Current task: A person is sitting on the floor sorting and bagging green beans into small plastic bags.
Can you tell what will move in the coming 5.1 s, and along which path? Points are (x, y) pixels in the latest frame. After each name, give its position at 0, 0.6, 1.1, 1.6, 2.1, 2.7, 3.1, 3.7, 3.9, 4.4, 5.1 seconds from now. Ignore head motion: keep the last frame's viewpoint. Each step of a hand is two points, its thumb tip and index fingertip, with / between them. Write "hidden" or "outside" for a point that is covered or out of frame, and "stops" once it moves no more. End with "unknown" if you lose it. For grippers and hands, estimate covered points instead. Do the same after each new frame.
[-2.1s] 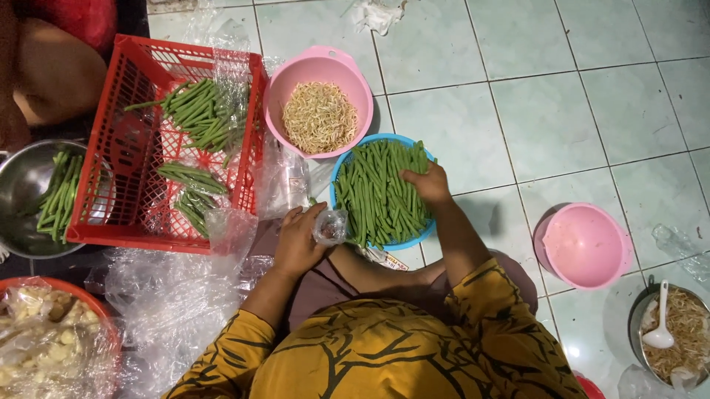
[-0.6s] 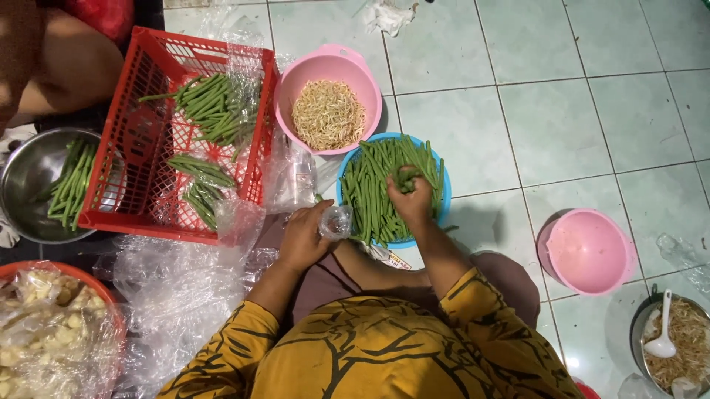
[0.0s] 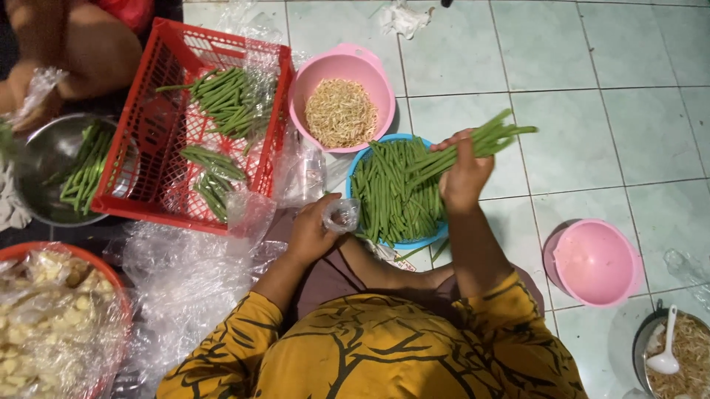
small clear plastic bag: (342, 215) (348, 223) (347, 217) (350, 234) (348, 241) (347, 248) (350, 249) (346, 244) (342, 250) (360, 220) (363, 222)
bunch of green beans: (466, 147) (403, 192) (388, 243) (376, 294) (403, 242) (396, 244) (409, 259) (382, 231) (372, 229) (391, 217) (363, 222)
left hand: (342, 227)/(338, 196) (362, 239)/(356, 204) (358, 230)/(349, 202) (359, 243)/(357, 215) (359, 263)/(360, 223) (356, 267)/(366, 220) (354, 262)/(365, 223) (353, 257)/(333, 181) (354, 245)/(315, 176) (359, 228)/(355, 221) (355, 219)/(355, 210)
right hand: (462, 130)/(462, 134) (390, 180)/(394, 181) (358, 228)/(367, 230) (347, 301)/(358, 296) (375, 242)/(380, 235) (372, 248)/(376, 244) (388, 267)/(393, 258) (364, 234)/(365, 232) (359, 229)/(356, 232) (368, 216)/(368, 216) (360, 233)/(365, 187)

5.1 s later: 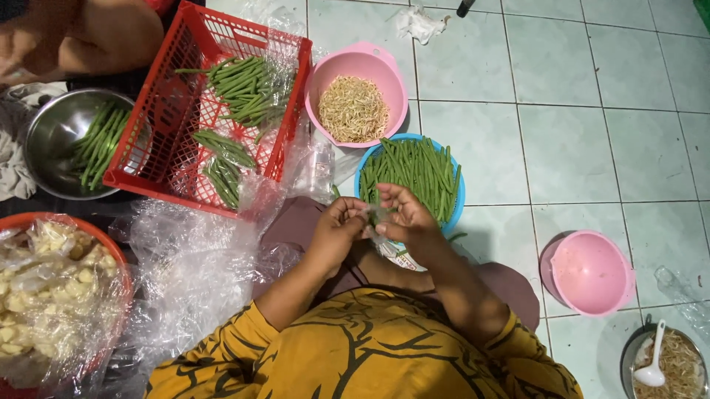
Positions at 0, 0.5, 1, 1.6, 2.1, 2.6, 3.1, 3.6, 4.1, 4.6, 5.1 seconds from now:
small clear plastic bag: (375, 219) (376, 210) (378, 221) (394, 203) (378, 276) (381, 180) (374, 229) (222, 136) (221, 171) stops
bunch of green beans: (375, 219) hidden hidden hidden (377, 291) (386, 185) (307, 169) (227, 152) (221, 171) stops
left hand: (368, 216)/(368, 208) (356, 215)/(352, 196) (386, 241)/(380, 241) (380, 188)/(378, 185) (397, 220)/(403, 211) (373, 194)/(375, 187) (370, 218)/(372, 215) (210, 111)/(185, 85) (271, 163)/(255, 163) (276, 228)/(267, 214) (324, 213)/(312, 178)
right hand: (372, 230)/(380, 185) (395, 202)/(400, 182) (389, 202)/(385, 199) (422, 216)/(410, 224) (419, 215)/(418, 209) (376, 203)/(380, 194) (382, 206)/(383, 194) (411, 188)/(413, 181) (378, 216)/(377, 204) (349, 194)/(343, 194) (376, 153)/(370, 134)

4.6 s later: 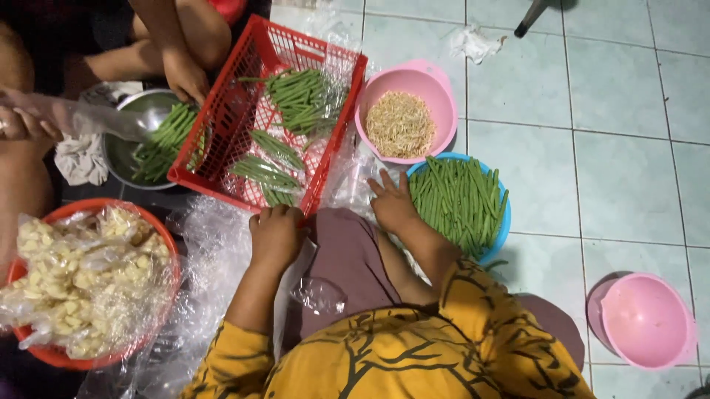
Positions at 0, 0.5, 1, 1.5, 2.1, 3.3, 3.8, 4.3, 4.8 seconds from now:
small clear plastic bag: hidden (382, 162) (368, 222) (387, 245) (384, 220) (383, 229) stops
bunch of green beans: hidden hidden hidden hidden hidden hidden (473, 223) (480, 212) (453, 163)
left hand: (306, 233)/(299, 219) (356, 224)/(347, 188) (378, 224)/(364, 232) (384, 256)/(383, 255) (368, 228)/(367, 228) (367, 234)/(373, 205) (384, 232)/(378, 205) stops
right hand: (379, 207)/(373, 205) (413, 170)/(408, 150) (372, 242)/(378, 232) (400, 226)/(392, 227) (397, 234)/(405, 219) (411, 206)/(435, 200) (463, 210)/(463, 212) (464, 204)/(472, 204) (444, 171)/(453, 169)

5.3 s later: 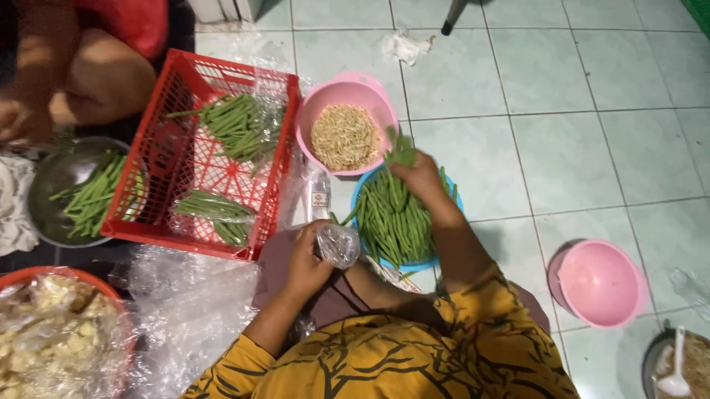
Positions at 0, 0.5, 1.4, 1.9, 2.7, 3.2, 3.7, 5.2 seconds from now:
small clear plastic bag: (337, 245) (387, 250) (365, 253) (352, 244) (360, 250) (353, 260) (345, 251) (330, 242)
bunch of green beans: (399, 161) (406, 226) (432, 214) (411, 253) (420, 234) (394, 253) (390, 253) (350, 286)
left hand: (340, 252)/(329, 227) (393, 244)/(395, 225) (359, 263)/(364, 238) (345, 241)/(343, 229) (354, 254)/(351, 233) (361, 276)/(353, 225) (338, 258)/(332, 229) (318, 253)/(321, 247)
right hand: (388, 168)/(396, 159) (391, 240)/(393, 217) (442, 182)/(443, 192) (410, 240)/(418, 240) (423, 213)/(430, 216) (385, 243)/(395, 242) (380, 247)/(383, 251) (332, 284)/(338, 282)

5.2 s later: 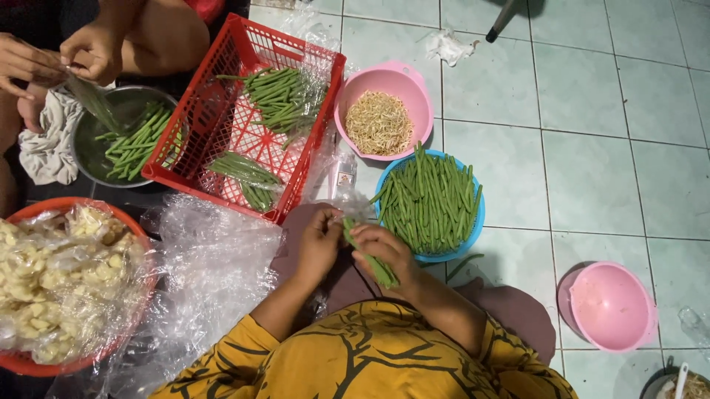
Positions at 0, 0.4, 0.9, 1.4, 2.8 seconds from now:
small clear plastic bag: (351, 213) (349, 213) (347, 216) (355, 225) (388, 231)
bunch of green beans: (369, 254) (390, 220) (384, 230) (360, 232) hidden
left hand: (337, 221)/(341, 216) (349, 229)/(347, 214) (336, 217)/(333, 214) (340, 220)/(343, 216) (372, 233)/(362, 223)
right hand: (351, 249)/(358, 247) (380, 207)/(382, 209) (378, 216)/(381, 219) (345, 257)/(355, 215) (415, 224)/(405, 240)

